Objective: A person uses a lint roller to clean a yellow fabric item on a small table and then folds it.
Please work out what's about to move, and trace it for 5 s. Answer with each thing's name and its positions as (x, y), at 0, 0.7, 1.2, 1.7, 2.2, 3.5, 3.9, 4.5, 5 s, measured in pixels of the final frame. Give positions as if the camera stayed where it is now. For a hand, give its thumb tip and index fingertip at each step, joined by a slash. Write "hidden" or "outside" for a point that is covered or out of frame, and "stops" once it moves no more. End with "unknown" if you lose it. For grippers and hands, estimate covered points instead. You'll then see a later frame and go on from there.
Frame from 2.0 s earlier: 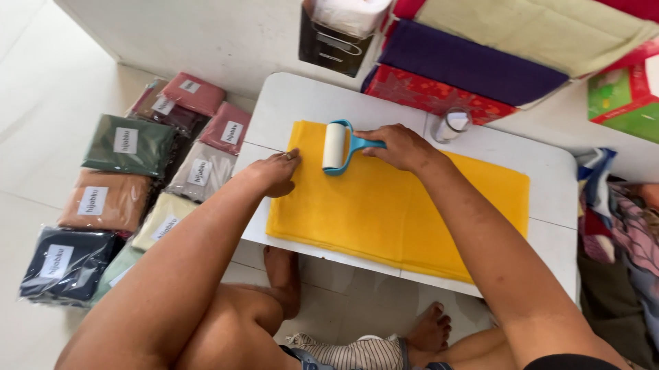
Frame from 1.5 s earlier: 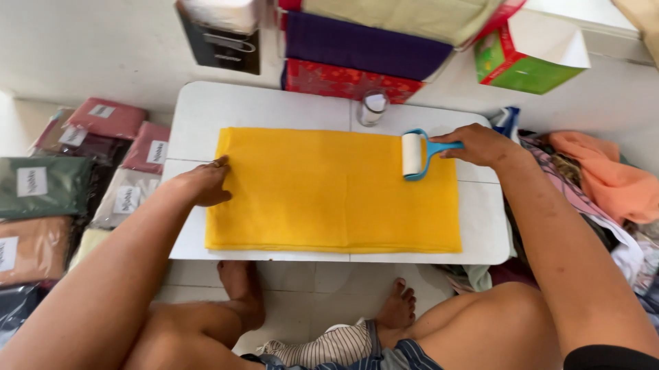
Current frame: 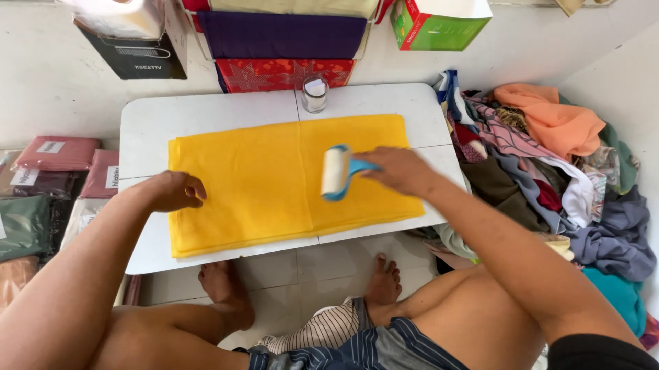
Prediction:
blue lint roller with white roll: (344, 171) (435, 182) (324, 202) (432, 198) (313, 211) (199, 178) (257, 138) (187, 146) (353, 131)
left hand: (197, 204)/(201, 198) (194, 222)/(200, 214) (192, 240)/(195, 233) (178, 244)/(190, 241) (176, 188)/(179, 177) (163, 198)/(150, 181) (166, 198)/(153, 180) (170, 187)/(167, 138) (186, 203)/(181, 170)
right hand: (363, 172)/(352, 156) (454, 186)/(447, 173) (342, 203)/(330, 186) (458, 205)/(442, 188) (328, 211)/(317, 197) (211, 176)/(200, 167) (274, 135)/(260, 126) (204, 144)/(185, 132) (373, 132)/(361, 117)

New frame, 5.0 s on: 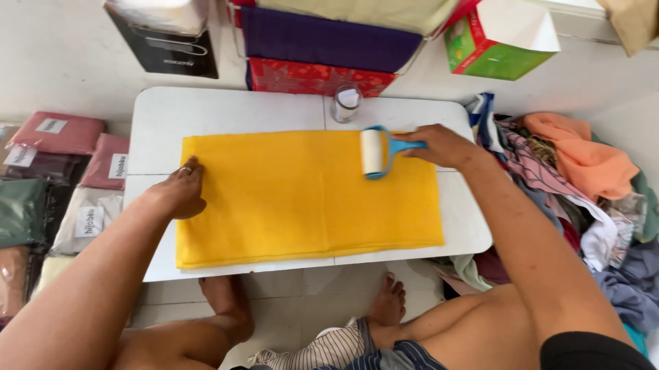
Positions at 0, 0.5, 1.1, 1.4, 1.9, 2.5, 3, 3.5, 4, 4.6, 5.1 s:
blue lint roller with white roll: (382, 150) (467, 129) (547, 53) (547, 53) (547, 53) (547, 53) (547, 53) (547, 53) (547, 53) (558, 23) (357, 154)
yellow fabric: (317, 196) (317, 196) (317, 196) (317, 196) (333, 207) (365, 210) (323, 200) (321, 191) stops
left hand: (199, 205)/(196, 169) (203, 185)/(198, 152) (235, 232)/(237, 215) (227, 273)/(236, 228) (215, 269)/(232, 257) (177, 208)/(183, 204) (206, 150)/(206, 146) (262, 197)/(257, 159) (236, 217)/(230, 164) (252, 179)/(245, 154) (236, 209)/(233, 178)
right hand: (404, 154)/(392, 136) (495, 150)/(496, 123) (502, 96)/(579, 44) (413, 245)/(417, 206) (431, 246)/(437, 253) (535, 188)/(515, 179) (431, 141)/(429, 139) (397, 183)/(406, 147) (391, 198)/(393, 150) (562, 55)/(586, 28) (377, 154)/(366, 139)

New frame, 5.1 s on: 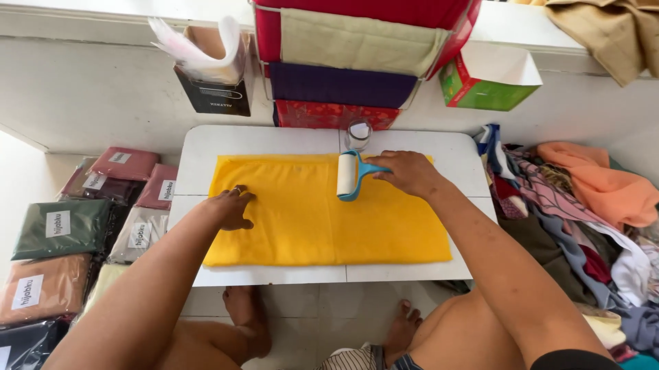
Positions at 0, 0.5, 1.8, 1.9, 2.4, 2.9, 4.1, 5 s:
blue lint roller with white roll: (356, 174) (400, 176) (342, 191) (353, 191) (427, 188) (369, 203) (449, 222) (442, 238)
left hand: (252, 226)/(251, 198) (248, 216)/(245, 200) (248, 214)/(245, 198) (247, 214)/(244, 198) (243, 216)/(242, 199) (233, 221)/(232, 205) (223, 240)/(225, 234) (225, 241)/(226, 234)
right hand: (375, 174)/(366, 161) (421, 178)/(409, 167) (360, 192)/(347, 180) (372, 193)/(357, 181) (448, 192)/(438, 179) (389, 206)/(374, 193) (471, 228)/(459, 212) (470, 249)/(455, 231)

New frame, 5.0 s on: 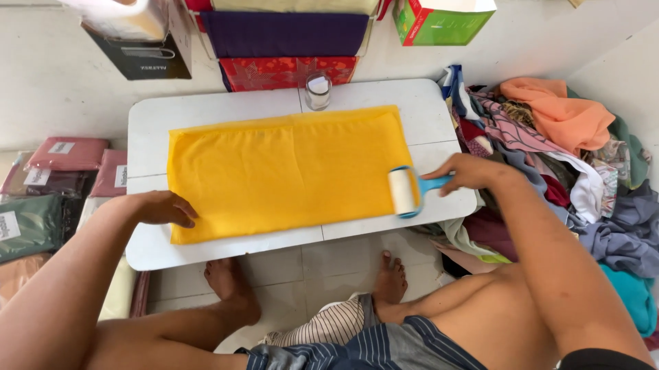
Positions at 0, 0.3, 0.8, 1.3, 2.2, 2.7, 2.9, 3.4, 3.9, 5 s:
blue lint roller with white roll: (413, 189) (404, 182) (265, 218) (209, 214) (183, 187) (227, 151) (174, 163) (213, 145) (232, 147) (376, 122)
left hand: (190, 225)/(191, 218) (183, 208)/(182, 203) (192, 194)/(190, 180) (189, 187)/(183, 173) (173, 173)/(170, 163) (169, 178)/(167, 160) (148, 179)/(140, 137) (169, 176)/(171, 143) (174, 184)/(184, 165) (186, 190)/(180, 160)
right hand: (441, 195)/(426, 180) (432, 190)/(418, 172) (284, 216)/(269, 205) (236, 215)/(219, 201) (206, 184)/(193, 173) (244, 146)/(231, 139) (190, 162)/(176, 151) (230, 141)/(216, 133) (258, 149)/(243, 136) (390, 132)/(392, 120)

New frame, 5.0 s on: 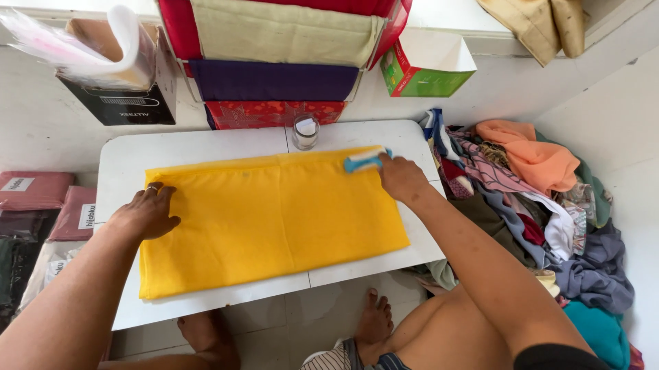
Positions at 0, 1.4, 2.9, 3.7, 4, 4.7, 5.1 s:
blue lint roller with white roll: (369, 159) (298, 184) (394, 203) (349, 232) (419, 222) (191, 267) (210, 217)
left hand: (174, 220)/(169, 190) (170, 235)/(163, 210) (170, 256)/(173, 249) (176, 272)/(176, 265) (174, 267)/(171, 264) (174, 219)/(170, 206) (148, 213)/(150, 205)
right hand: (382, 169)/(383, 157) (323, 186)/(311, 172) (419, 205)/(404, 191) (378, 236)/(359, 224) (451, 227)/(428, 211) (224, 262)/(201, 254) (245, 208)/(224, 203)

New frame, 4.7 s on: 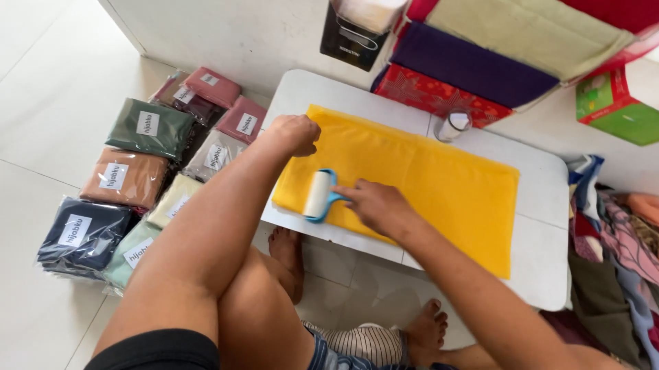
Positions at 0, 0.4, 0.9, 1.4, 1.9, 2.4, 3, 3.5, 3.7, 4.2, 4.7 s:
blue lint roller with white roll: (325, 195) (362, 161) (334, 121) (385, 146) (539, 201) outside outside stops
yellow fabric: (402, 190) (402, 190) (402, 190) (402, 190) (402, 190) (402, 190) (402, 190) (402, 190) (412, 187) (408, 214) (409, 199)
left hand: (314, 152)/(314, 140) (297, 138)/(300, 132) (298, 141)/(300, 135) (308, 149)/(315, 135) (316, 159)/(312, 142) (311, 155)/(314, 150) (317, 182)/(313, 179) (303, 204)/(310, 197) (297, 202)/(304, 198) (290, 222)/(292, 223) (316, 135)/(321, 134)
right hand: (348, 205)/(332, 189) (389, 167)/(373, 154) (358, 124)/(342, 112) (412, 151)/(397, 139) (573, 210)/(557, 196) outside (528, 194)/(540, 183) (501, 274)/(504, 262) (504, 272)/(504, 267) (526, 299)/(519, 297) (535, 218)/(528, 216)

